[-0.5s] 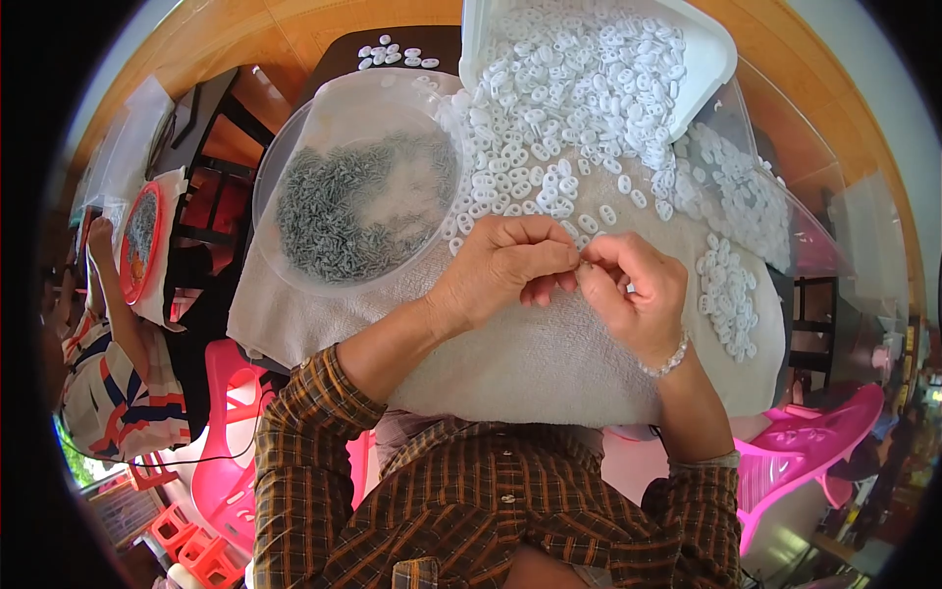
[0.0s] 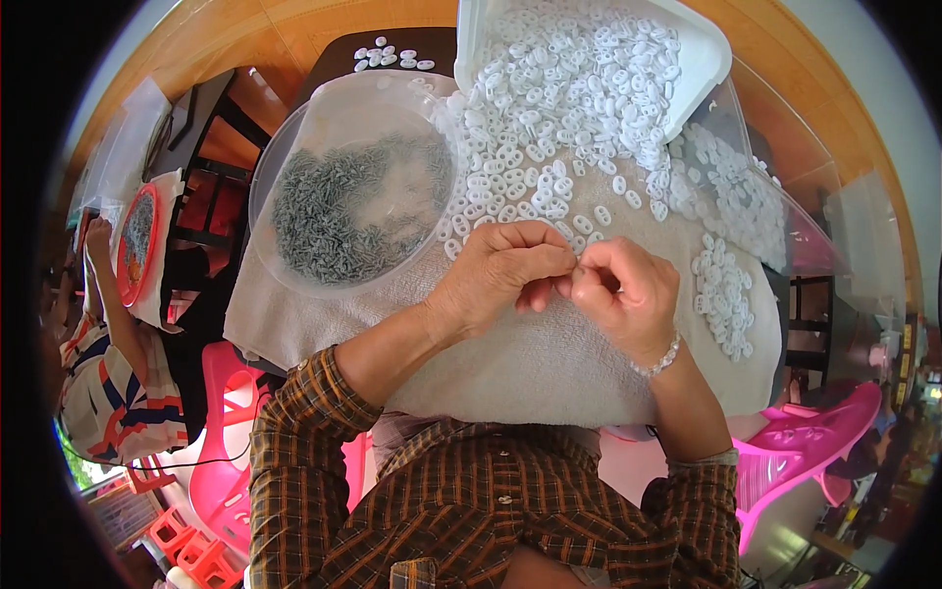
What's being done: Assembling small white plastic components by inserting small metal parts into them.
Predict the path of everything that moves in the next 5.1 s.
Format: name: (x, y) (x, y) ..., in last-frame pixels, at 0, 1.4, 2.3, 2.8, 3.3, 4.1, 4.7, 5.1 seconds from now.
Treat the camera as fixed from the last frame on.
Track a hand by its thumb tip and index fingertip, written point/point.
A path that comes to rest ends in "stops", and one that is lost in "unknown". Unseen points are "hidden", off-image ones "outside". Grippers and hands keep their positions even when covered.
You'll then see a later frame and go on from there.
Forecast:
left hand: (567, 254)/(569, 266) (573, 270)/(575, 261) (566, 267)/(572, 265) (574, 260)/(578, 271) (567, 272)/(567, 274) (518, 297)/(518, 288) (569, 262)/(571, 271) (567, 261)/(568, 263)
right hand: (579, 270)/(589, 272) (598, 264)/(591, 270) (586, 271)/(593, 265) (586, 267)/(596, 262) (593, 267)/(588, 273) (587, 261)/(588, 260) (587, 265)/(592, 263) (600, 284)/(604, 283)

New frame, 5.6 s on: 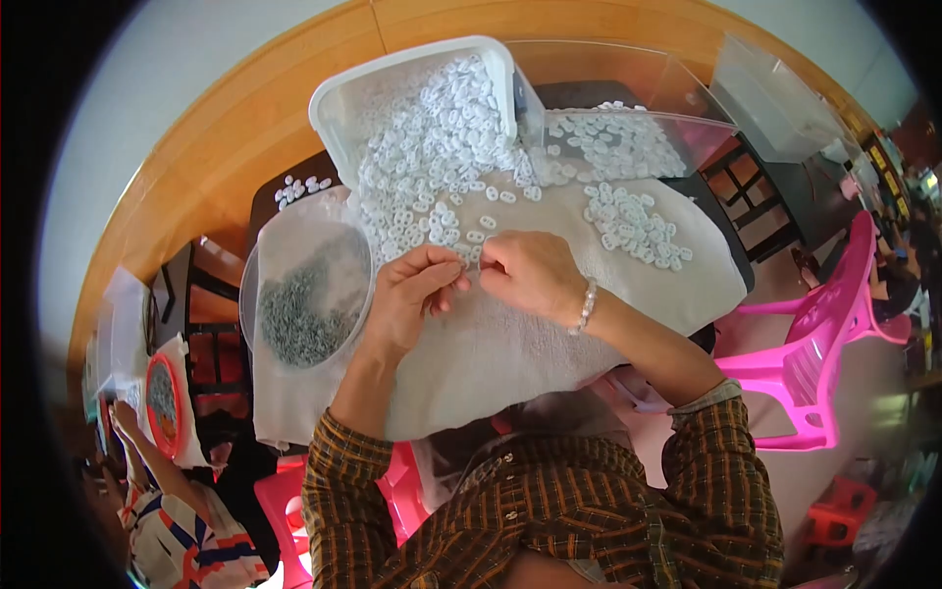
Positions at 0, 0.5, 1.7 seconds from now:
right hand: (491, 267)/(496, 268) (482, 249)/(483, 246) (480, 262)/(484, 254)

